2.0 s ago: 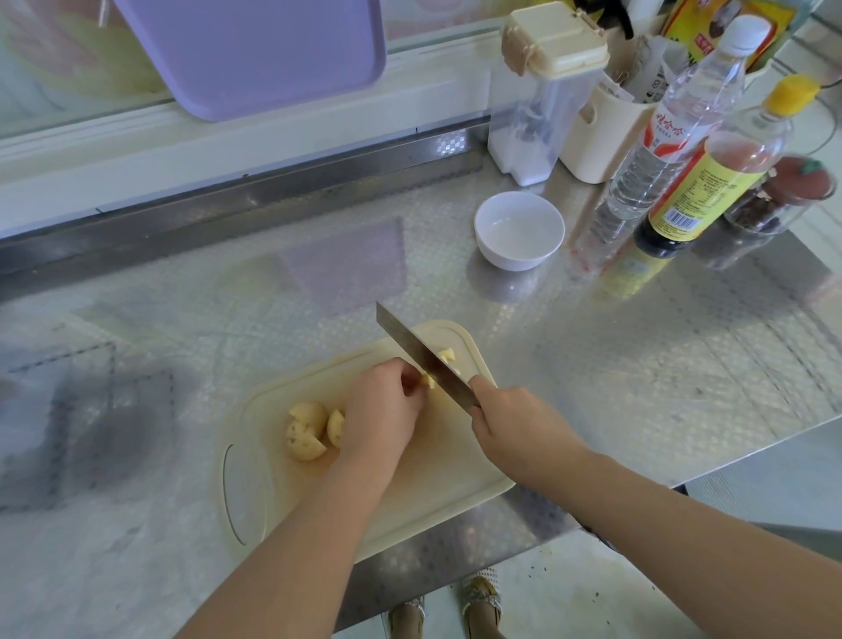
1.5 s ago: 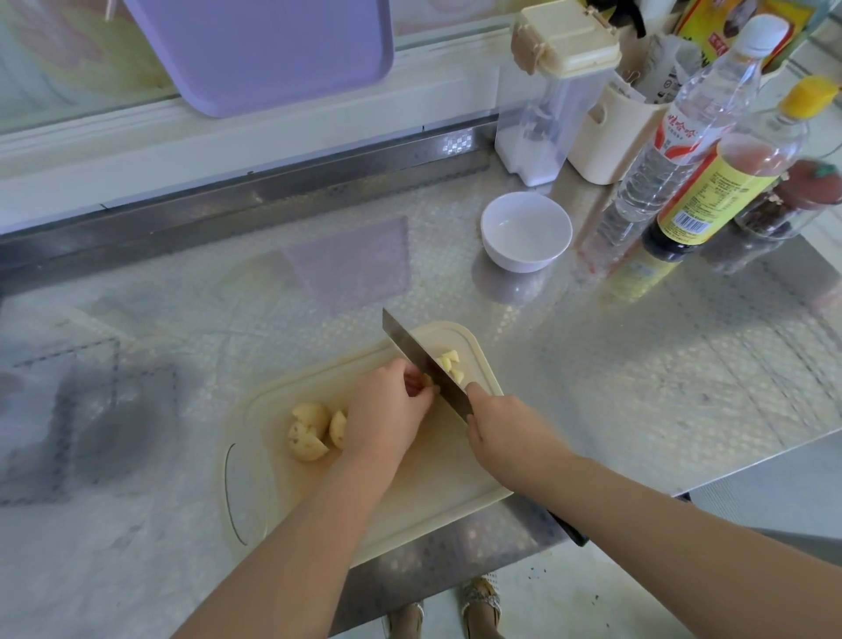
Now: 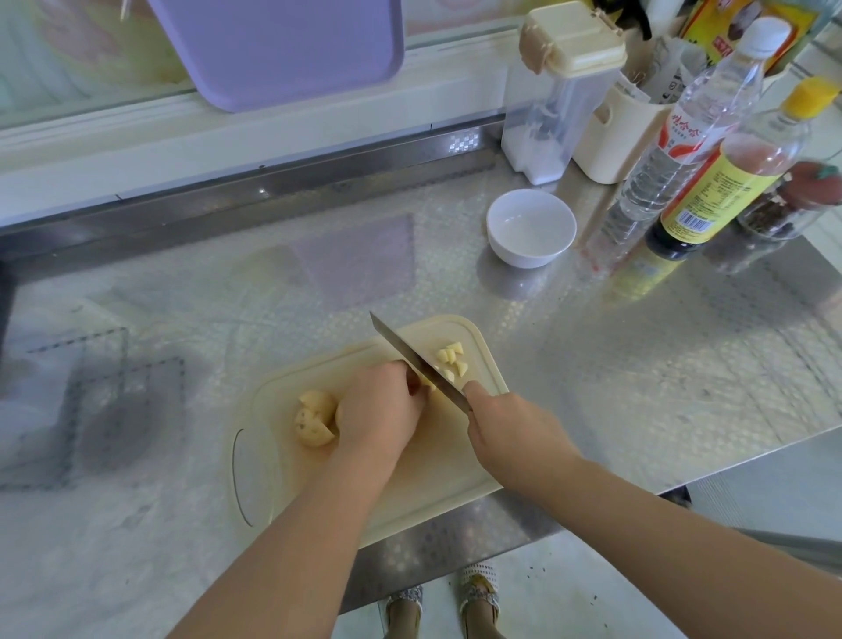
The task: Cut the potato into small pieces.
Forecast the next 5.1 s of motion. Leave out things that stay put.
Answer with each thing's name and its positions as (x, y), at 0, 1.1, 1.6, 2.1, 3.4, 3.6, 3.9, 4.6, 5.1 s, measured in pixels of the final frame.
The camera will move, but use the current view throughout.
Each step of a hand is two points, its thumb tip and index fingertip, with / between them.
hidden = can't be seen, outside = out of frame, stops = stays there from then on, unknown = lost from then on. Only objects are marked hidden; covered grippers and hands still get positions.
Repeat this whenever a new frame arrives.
kitchen knife with black handle: (429, 372) (453, 348) (461, 374) (458, 385) (438, 372) (437, 374) (428, 374) (422, 370) (418, 377)
potato wedge: hidden (383, 425) (383, 425) (383, 425) (399, 390) (398, 401) (404, 401) (407, 390) (410, 392)
left hand: (423, 385)/(419, 388) (381, 347)/(386, 347) (461, 362)/(472, 349) (445, 346)/(453, 347) (398, 401)/(406, 363) (408, 418)/(408, 370) (412, 411)/(405, 372) (416, 395)/(393, 377) (419, 395)/(393, 381)
right hand: (479, 413)/(468, 407) (486, 382)/(484, 370) (502, 380)/(495, 374) (509, 388)/(500, 386) (467, 405)/(462, 397) (465, 407)/(460, 401) (457, 410)/(455, 411) (461, 408)/(462, 419) (459, 419)/(460, 425)

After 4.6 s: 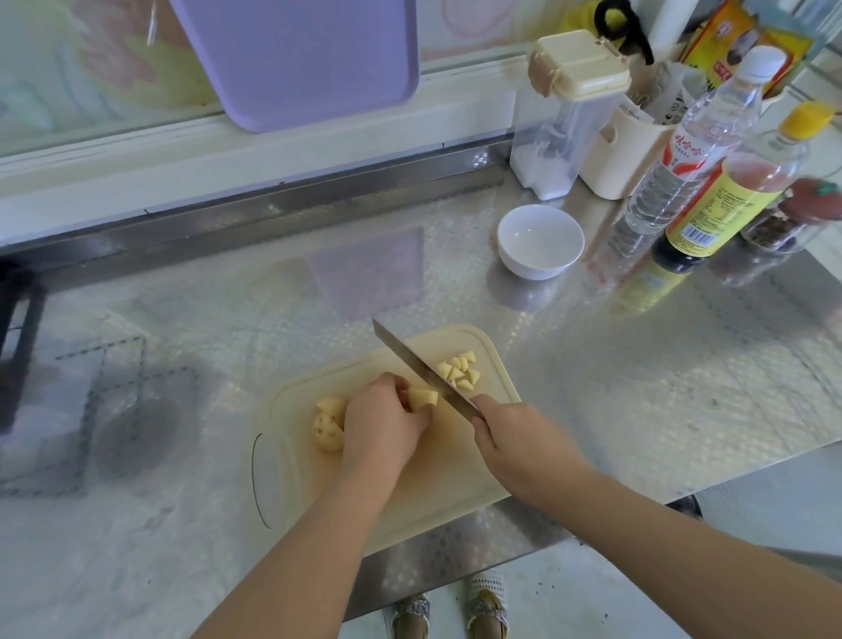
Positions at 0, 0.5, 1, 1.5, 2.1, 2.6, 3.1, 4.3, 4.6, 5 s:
left hand: (430, 403)/(406, 385) (432, 403)/(407, 389) (435, 408)/(416, 397) (426, 412)/(416, 391) (421, 409)/(410, 396) (424, 411)/(413, 397) (423, 415)/(411, 401) (423, 415)/(415, 407) (424, 412)/(415, 410) (427, 411)/(417, 396)
right hand: (474, 415)/(475, 426) (472, 426)/(473, 432) (467, 420)/(469, 432) (481, 409)/(484, 421) (474, 418)/(484, 430) (472, 426)/(476, 434) (471, 417)/(473, 429) (465, 418)/(470, 433) (458, 420)/(462, 433) (469, 406)/(475, 424)

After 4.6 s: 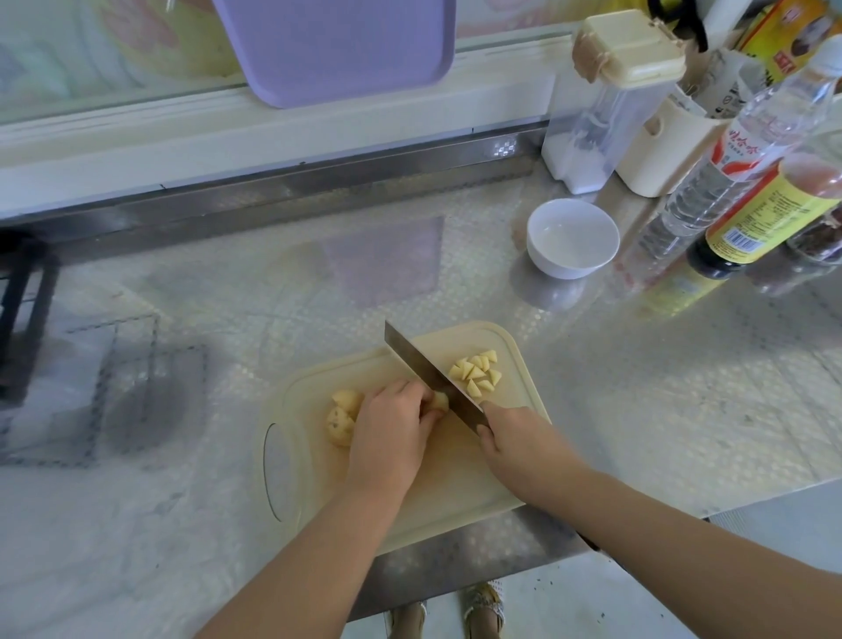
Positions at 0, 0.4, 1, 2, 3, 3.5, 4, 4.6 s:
kitchen knife with black handle: (442, 383) (457, 372) (460, 376) (443, 377) (447, 375) (440, 375) (460, 376) (457, 377)
left hand: (441, 411)/(431, 408) (444, 410)/(434, 393) (444, 409)/(440, 391) (437, 399)/(436, 393) (438, 399)/(427, 393) (435, 400)/(426, 396) (431, 403)/(438, 382) (432, 410)/(433, 401)
right hand: (475, 422)/(479, 434) (488, 408)/(494, 426) (492, 411)/(499, 431) (473, 410)/(475, 428) (478, 417)/(480, 431) (476, 423)/(475, 432) (490, 414)/(496, 432) (494, 417)/(499, 434)

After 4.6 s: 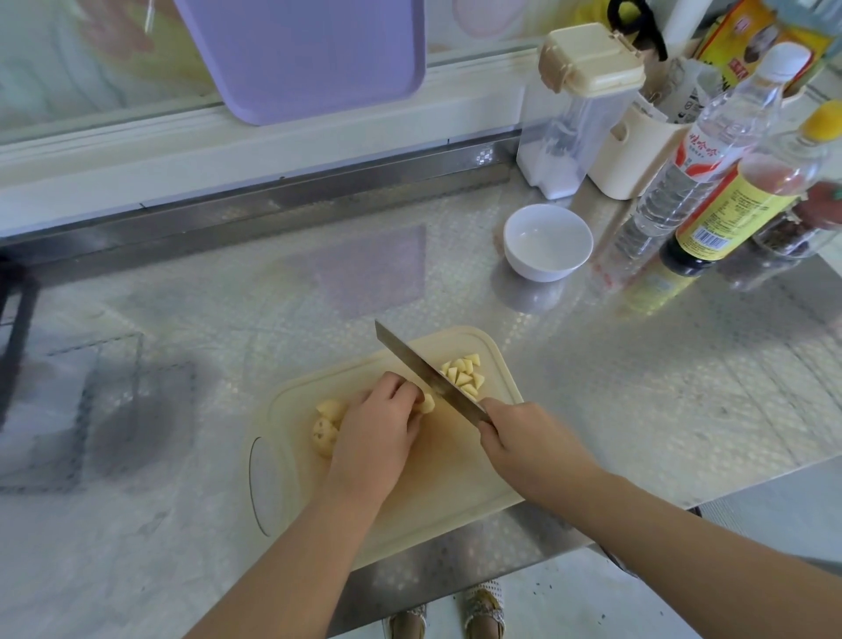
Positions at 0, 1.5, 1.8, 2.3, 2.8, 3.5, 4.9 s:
kitchen knife with black handle: (441, 382) (433, 384) (442, 378) (441, 388) (431, 399) (427, 390) (436, 383)
right hand: (478, 420)/(484, 436) (463, 420)/(468, 439) (477, 411)/(487, 430) (475, 422)/(478, 438) (469, 433)/(473, 451) (461, 427)/(462, 440) (468, 420)/(471, 438)

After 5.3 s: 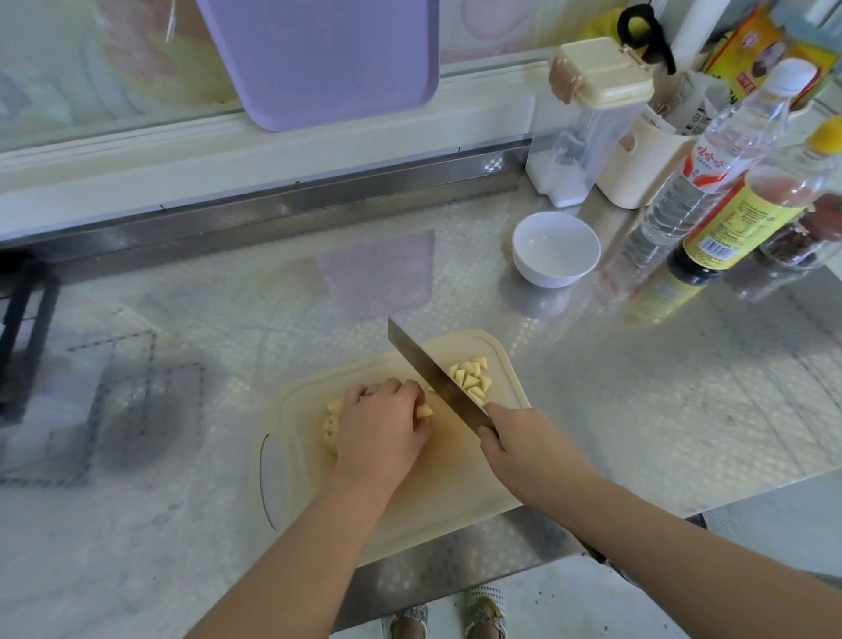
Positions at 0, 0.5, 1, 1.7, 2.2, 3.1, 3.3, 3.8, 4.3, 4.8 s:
kitchen knife with black handle: (447, 386) (438, 395) (432, 398) (458, 361) (478, 399) (479, 409) (475, 409) (457, 394) (416, 417) (458, 389)
potato wedge: (424, 411) (429, 411) (427, 414) (442, 400) hidden hidden hidden hidden hidden hidden
potato wedge: hidden hidden hidden hidden (379, 436) (379, 436) (379, 436) (379, 436) (373, 434) (359, 446)
left hand: (425, 411)/(424, 400) (418, 407)/(418, 400) (418, 405)/(418, 405) (440, 391)/(437, 386) (458, 370)/(459, 355) (451, 351)/(454, 349) (448, 391)/(452, 386) (355, 316)/(365, 304) (377, 446)/(387, 411) (367, 455)/(363, 421)
right hand: (479, 422)/(480, 438) (471, 431)/(474, 448) (468, 438)/(470, 452) (500, 401)/(498, 406) (513, 410)/(502, 397) (533, 418)/(523, 411) (527, 420)/(515, 411) (507, 432)/(493, 423) (443, 454)/(442, 464) (485, 427)/(484, 445)

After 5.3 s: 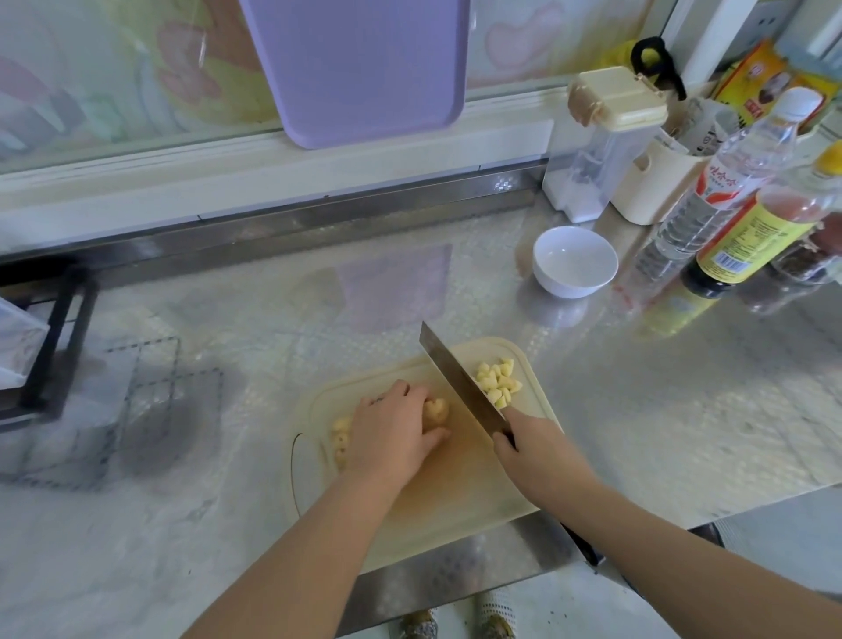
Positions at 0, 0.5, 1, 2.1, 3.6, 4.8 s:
kitchen knife with black handle: (471, 391) (470, 392) (448, 391) (442, 397) (472, 371) (503, 357)
potato wedge: (435, 412) (444, 404) (441, 405) (437, 404) hidden (430, 390)
left hand: (450, 425)/(433, 400) (442, 406)/(430, 389) (442, 415)/(427, 405) (442, 413)/(430, 402) (396, 426)/(409, 420) (423, 381)/(429, 378)
right hand: (497, 429)/(499, 446) (497, 432)/(503, 451) (487, 431)/(485, 443) (479, 441)/(477, 445) (502, 408)/(505, 428) (524, 404)/(521, 414)

